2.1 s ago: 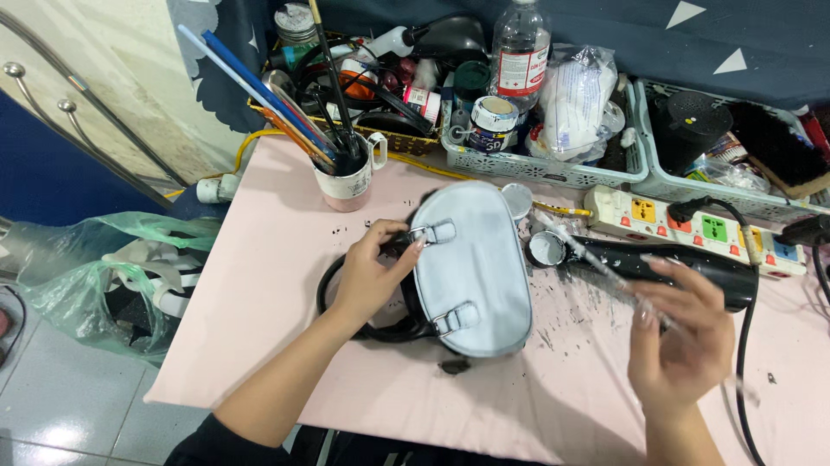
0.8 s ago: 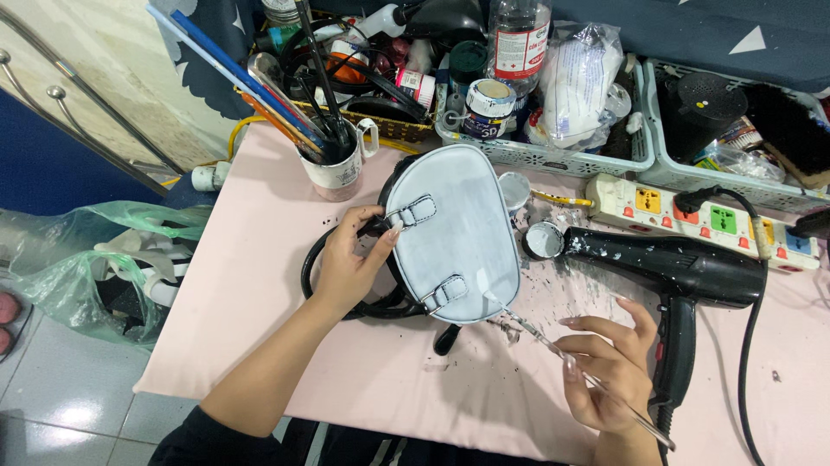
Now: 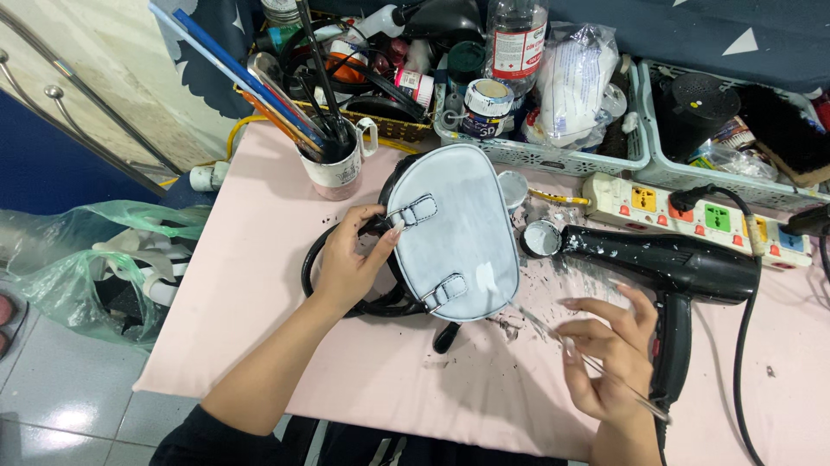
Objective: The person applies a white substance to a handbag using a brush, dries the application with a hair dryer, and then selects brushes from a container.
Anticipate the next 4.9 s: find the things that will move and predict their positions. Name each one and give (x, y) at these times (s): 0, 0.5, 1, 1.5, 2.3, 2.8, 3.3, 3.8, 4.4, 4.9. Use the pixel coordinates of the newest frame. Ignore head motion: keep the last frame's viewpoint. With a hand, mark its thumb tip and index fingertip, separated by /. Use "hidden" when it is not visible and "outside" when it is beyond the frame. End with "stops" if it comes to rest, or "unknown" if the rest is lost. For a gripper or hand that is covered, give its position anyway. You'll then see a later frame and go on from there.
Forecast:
long thin paintbrush: (581, 357) (585, 355) (584, 346) (591, 337) (609, 356) (564, 373) (562, 365) (572, 367) (556, 340) (599, 334)
right hand: (570, 332)/(577, 342) (577, 337)/(583, 346) (579, 329)/(587, 336) (591, 325)/(599, 337) (612, 339)/(622, 353) (554, 353)/(563, 362) (553, 342)/(559, 352) (565, 346)/(569, 356) (550, 328)/(555, 336) (588, 317)/(600, 323)

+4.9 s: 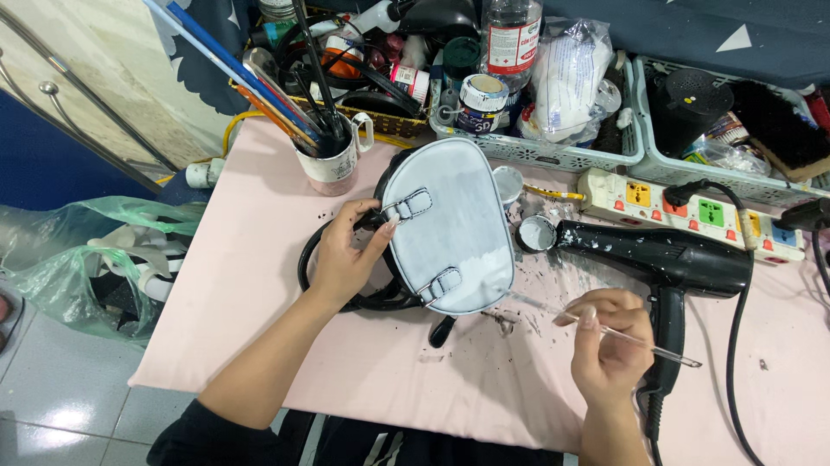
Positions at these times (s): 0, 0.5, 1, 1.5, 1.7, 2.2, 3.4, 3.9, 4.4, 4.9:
long thin paintbrush: (594, 325) (599, 328) (612, 328) (604, 335) (588, 328) (616, 333) (565, 346) (592, 346) (606, 343) (570, 367)
right hand: (583, 308)/(595, 314) (590, 315)/(599, 320) (603, 312)/(613, 321) (583, 324)/(594, 330) (578, 317)/(587, 322) (604, 313)/(617, 318) (555, 332)/(563, 343) (589, 330)/(603, 344) (602, 322)/(615, 335) (561, 344)/(574, 356)

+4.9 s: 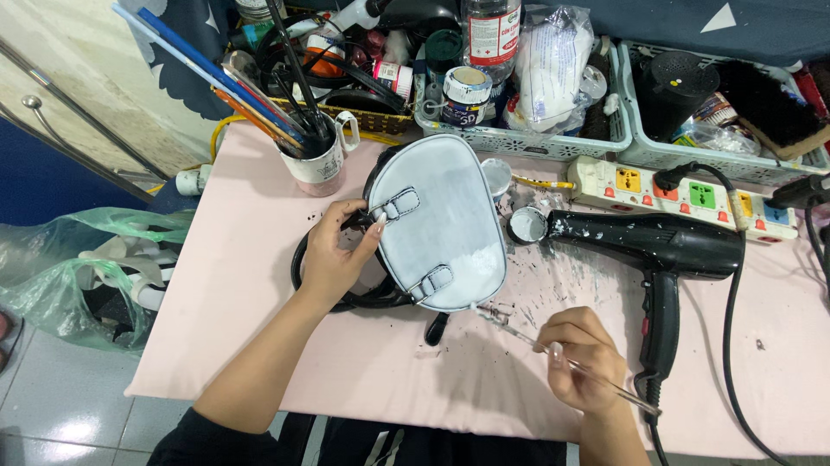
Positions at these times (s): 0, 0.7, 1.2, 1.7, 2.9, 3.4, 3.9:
long thin paintbrush: (563, 359) (542, 353) (541, 349) (521, 361) (550, 358) (589, 348) (591, 352)
right hand: (553, 336)/(567, 348) (530, 337)/(546, 344) (529, 329)/(543, 337) (511, 345)/(526, 347) (542, 342)/(554, 349) (577, 325)/(584, 335) (574, 338)/(575, 352)

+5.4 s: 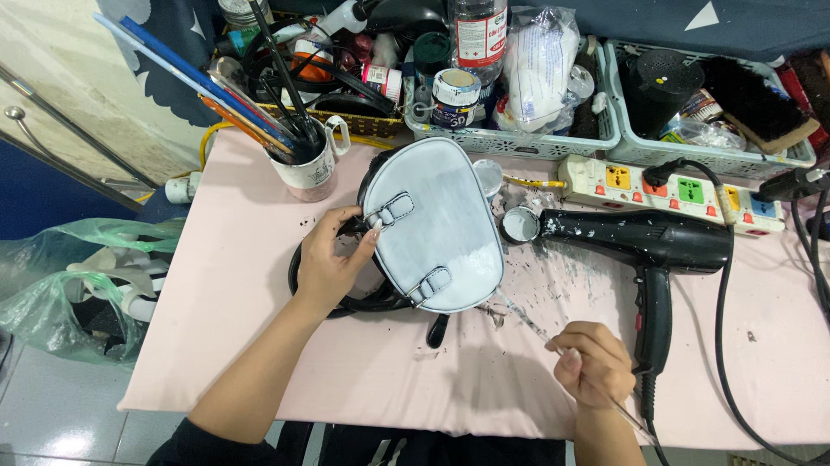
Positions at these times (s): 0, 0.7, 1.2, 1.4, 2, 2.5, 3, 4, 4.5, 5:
long thin paintbrush: (575, 360) (563, 333) (621, 336) (577, 331) (602, 322) (611, 331) (578, 344) (528, 350) (547, 349) (590, 335)
right hand: (572, 339)/(580, 353) (565, 316)/(569, 326) (624, 310)/(631, 318) (580, 310)/(587, 316) (602, 302)/(604, 308) (612, 306)/(614, 316) (582, 316)/(561, 318) (529, 328)/(518, 333) (553, 323)/(560, 337) (593, 306)/(568, 310)

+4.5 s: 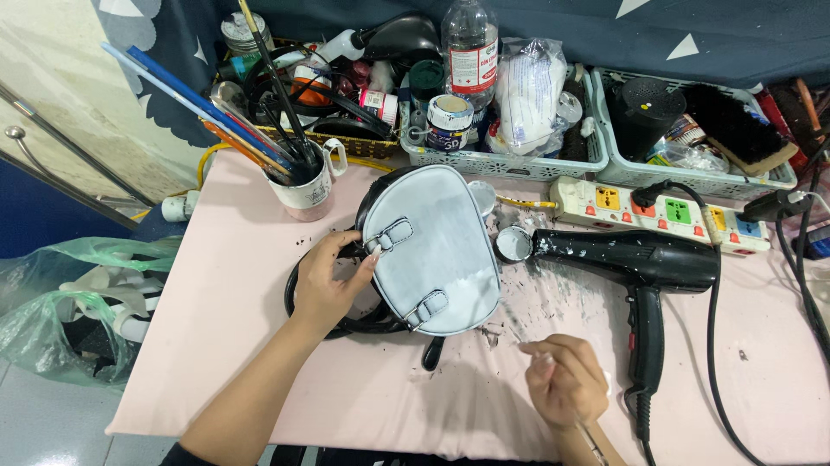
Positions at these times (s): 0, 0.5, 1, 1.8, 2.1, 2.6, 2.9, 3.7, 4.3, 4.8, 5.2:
long thin paintbrush: (538, 369) (579, 355) (534, 355) (623, 342) (574, 339) (581, 353) (613, 357) (578, 266) (601, 339) (582, 335) (584, 352)
right hand: (544, 343)/(551, 357) (582, 326)/(558, 329) (534, 325)/(539, 340) (621, 327)/(595, 325) (572, 324)/(583, 328) (575, 329)/(585, 335) (617, 332)/(619, 342) (550, 252)/(560, 255) (607, 323)/(591, 332) (580, 322)/(578, 333) (583, 329)/(591, 336)

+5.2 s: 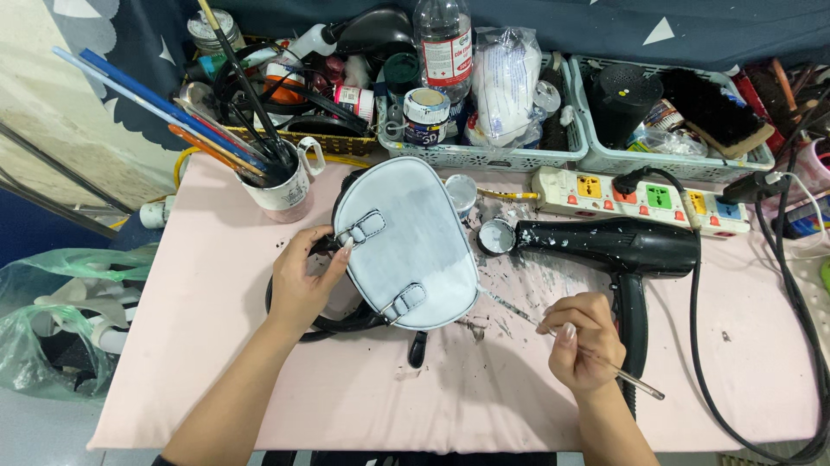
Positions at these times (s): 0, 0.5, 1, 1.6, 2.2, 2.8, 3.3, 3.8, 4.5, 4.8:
long thin paintbrush: (568, 342) (565, 358) (569, 332) (574, 323) (576, 322) (564, 298) (549, 297) (563, 302) (573, 306) (573, 304)
right hand: (567, 319)/(574, 325) (559, 331)/(561, 340) (574, 310)/(571, 325) (578, 302)/(578, 312) (577, 300)/(581, 307) (550, 273)/(561, 280) (547, 277)/(551, 282) (555, 278)/(551, 287) (569, 282)/(573, 288) (567, 275)/(557, 287)

